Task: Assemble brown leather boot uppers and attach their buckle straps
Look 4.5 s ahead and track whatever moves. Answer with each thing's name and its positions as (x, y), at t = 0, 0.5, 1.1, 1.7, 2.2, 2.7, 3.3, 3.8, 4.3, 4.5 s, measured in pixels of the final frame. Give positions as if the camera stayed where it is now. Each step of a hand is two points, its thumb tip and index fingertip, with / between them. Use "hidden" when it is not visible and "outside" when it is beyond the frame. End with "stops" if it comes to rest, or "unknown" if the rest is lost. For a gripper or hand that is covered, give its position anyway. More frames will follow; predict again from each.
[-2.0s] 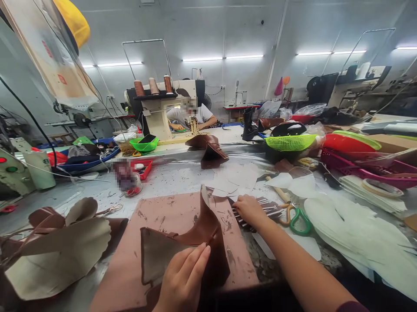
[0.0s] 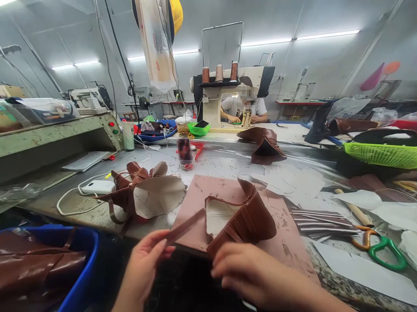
brown leather boot upper: (242, 221) (249, 216) (249, 213) (251, 221) (249, 219) (249, 219) (254, 221) (256, 220) (259, 223) (264, 223)
narrow brown leather strip: (186, 226) (214, 241) (216, 241) (221, 251) (224, 253) (231, 250) (253, 239) (259, 242) (264, 249) (267, 250)
left hand: (171, 241)/(166, 233) (209, 240)/(214, 232) (216, 249)/(215, 236) (220, 264)/(217, 265) (229, 267)/(223, 267) (238, 273)/(240, 265) (256, 257)/(242, 255) (267, 255)/(254, 254) (276, 262)/(273, 263) (277, 262)/(279, 268)
right hand: (223, 277)/(212, 276) (222, 240)/(228, 248) (223, 239)/(229, 247) (229, 250)/(235, 256) (234, 249)/(239, 258) (242, 246)/(246, 255) (263, 233)/(258, 213) (264, 242)/(254, 231) (272, 249)/(261, 243) (273, 250)/(261, 240)

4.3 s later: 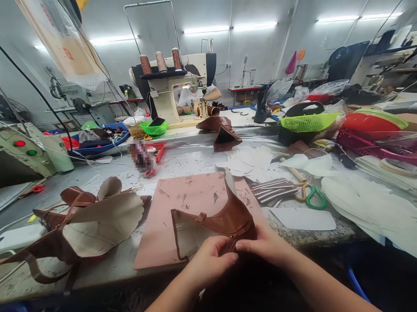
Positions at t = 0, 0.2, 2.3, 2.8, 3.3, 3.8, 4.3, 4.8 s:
brown leather boot upper: (220, 224) (225, 223) (236, 217) stops
black boot lining with brown cuff: hidden hidden outside (368, 238) (319, 246) (329, 251) (350, 281) (281, 246)
right hand: (236, 245)/(229, 239) (237, 246)/(228, 236) outside outside outside/(368, 252) outside/(367, 230) outside/(392, 238) (350, 256)/(334, 256)

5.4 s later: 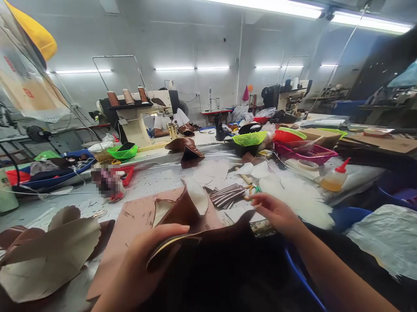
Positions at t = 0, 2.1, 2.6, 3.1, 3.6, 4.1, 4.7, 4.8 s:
brown leather boot upper: (184, 212) (174, 230) (147, 248) (142, 260) (147, 257) (156, 246) (178, 251) (181, 256)
black boot lining with brown cuff: (218, 264) hidden hidden (182, 210) (148, 284) (141, 260) (192, 216) (193, 212)
right hand: (255, 207)/(248, 201) (193, 224)/(193, 226) (174, 226)/(158, 217) (170, 229)/(156, 220) (175, 227)/(161, 217) (179, 223)/(178, 216) (193, 255)/(200, 264) (202, 248)/(204, 258)

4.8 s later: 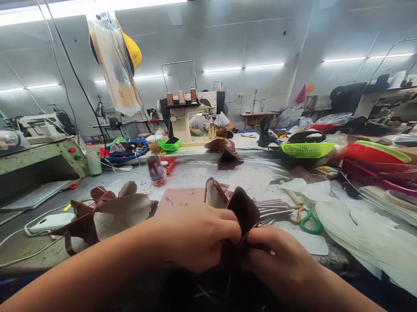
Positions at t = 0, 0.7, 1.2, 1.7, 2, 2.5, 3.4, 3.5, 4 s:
brown leather boot upper: (229, 251) (234, 246) (236, 249) (232, 253) (233, 250) (235, 247) (252, 255) (257, 256) (276, 259)
black boot lining with brown cuff: (242, 212) (239, 201) (240, 200) (244, 204) (235, 201) (236, 197) (250, 202) (260, 204) (275, 205)
left hand: (214, 245)/(231, 252) (226, 227)/(235, 230) (229, 237)/(228, 235) (233, 227)/(226, 229) (221, 227)/(220, 230) (231, 230)/(231, 232) (235, 230)/(243, 232) (242, 231)/(261, 224) (275, 246)/(275, 244)
right hand: (250, 252)/(249, 262) (255, 239)/(255, 246) (255, 228)/(255, 240) (249, 225)/(257, 233) (258, 241)/(237, 233) (249, 223)/(244, 227) (268, 235)/(276, 232) (280, 248)/(286, 243) (316, 268)/(338, 266)

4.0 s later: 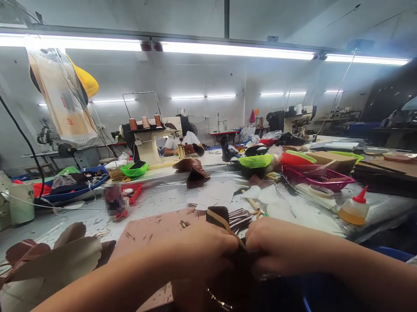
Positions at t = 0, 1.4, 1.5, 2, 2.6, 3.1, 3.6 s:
brown leather boot upper: (225, 282) (229, 306) (228, 308) (226, 311) (213, 305) (202, 295) (192, 301)
black boot lining with brown cuff: (223, 224) (235, 267) (233, 265) (233, 271) (227, 259) (218, 243) (216, 243)
left hand: (224, 266)/(224, 265) (218, 306)/(212, 299) (214, 307)/(203, 298) (211, 302)/(214, 303) (204, 274)/(201, 274) (207, 256)/(207, 260) (205, 253)/(193, 249)
right hand: (257, 278)/(269, 270) (258, 300)/(263, 286) (258, 303)/(262, 282) (256, 307)/(259, 294) (239, 283)/(244, 274) (229, 265)/(237, 265) (225, 267)/(237, 267)

